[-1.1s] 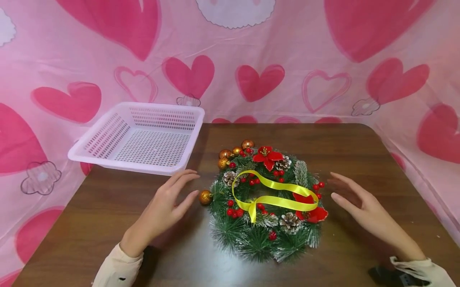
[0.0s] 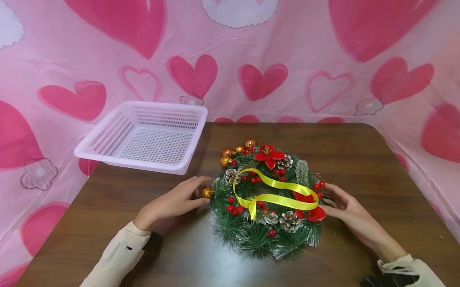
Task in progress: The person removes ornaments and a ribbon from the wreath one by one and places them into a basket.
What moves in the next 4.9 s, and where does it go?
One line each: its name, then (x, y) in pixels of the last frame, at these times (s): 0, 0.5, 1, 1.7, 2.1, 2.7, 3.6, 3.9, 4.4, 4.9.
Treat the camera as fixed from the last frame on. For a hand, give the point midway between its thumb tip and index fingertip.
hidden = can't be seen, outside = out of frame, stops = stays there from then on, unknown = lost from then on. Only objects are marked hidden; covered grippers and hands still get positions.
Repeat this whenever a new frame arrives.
gold glitter bauble: (208, 193) (208, 194) (207, 188) (208, 178) (208, 175) (206, 171) (190, 148) (180, 144) (173, 141) (171, 144)
left hand: (211, 194) (208, 198) (209, 190) (210, 181) (210, 178) (207, 172) (187, 150) (178, 145) (171, 141) (168, 145)

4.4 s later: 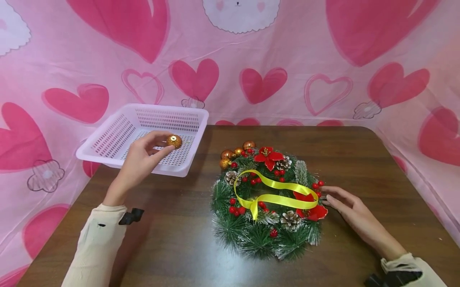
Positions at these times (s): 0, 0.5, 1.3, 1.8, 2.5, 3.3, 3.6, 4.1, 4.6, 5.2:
gold glitter bauble: (175, 142) (172, 145) (174, 155) (175, 159) (176, 164) (165, 161) (160, 160) stops
left hand: (172, 142) (169, 146) (173, 156) (174, 158) (174, 159) (174, 153) (180, 153) (199, 155) (220, 152) (226, 157)

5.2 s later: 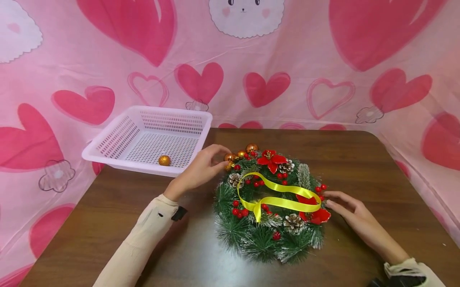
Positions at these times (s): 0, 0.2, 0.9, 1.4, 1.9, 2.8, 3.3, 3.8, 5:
gold glitter bauble: (229, 167) (229, 167) (229, 165) (226, 167) (227, 165) (226, 162) (227, 161) (228, 160) (223, 151)
left hand: (229, 159) (230, 160) (230, 165) (227, 167) (228, 165) (228, 162) (229, 161) (229, 160) (225, 150)

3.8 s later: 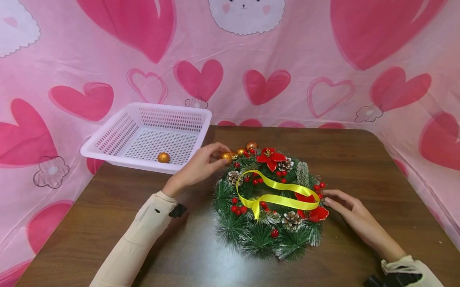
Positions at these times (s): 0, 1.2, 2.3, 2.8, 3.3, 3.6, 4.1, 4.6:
gold glitter bauble: (227, 158) (222, 148) (206, 136) (194, 131) (184, 131) (183, 136) (185, 146) (186, 157)
left hand: (229, 158) (225, 148) (207, 135) (194, 129) (184, 128) (183, 135) (186, 146) (185, 148)

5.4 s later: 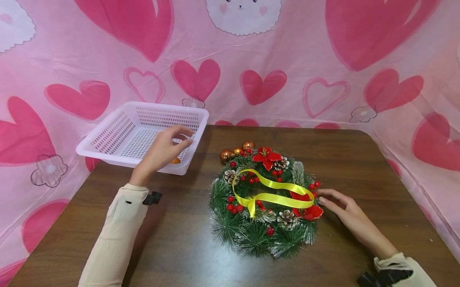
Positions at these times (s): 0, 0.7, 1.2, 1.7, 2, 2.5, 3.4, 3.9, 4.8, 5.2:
left hand: (191, 138) (206, 143) (223, 143) (231, 150) (232, 152) (230, 155) (228, 158) (226, 150) stops

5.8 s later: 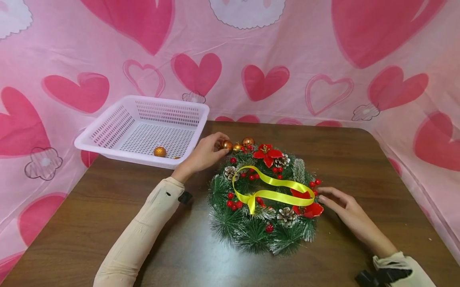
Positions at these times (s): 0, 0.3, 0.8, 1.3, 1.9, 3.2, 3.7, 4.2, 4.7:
shiny copper bauble: (227, 146) (228, 145) (228, 144) (227, 142) (224, 139) (202, 121) (190, 116) (183, 115) (183, 119)
left hand: (229, 145) (229, 144) (229, 143) (227, 141) (225, 137) (201, 119) (188, 113) (182, 111) (181, 116)

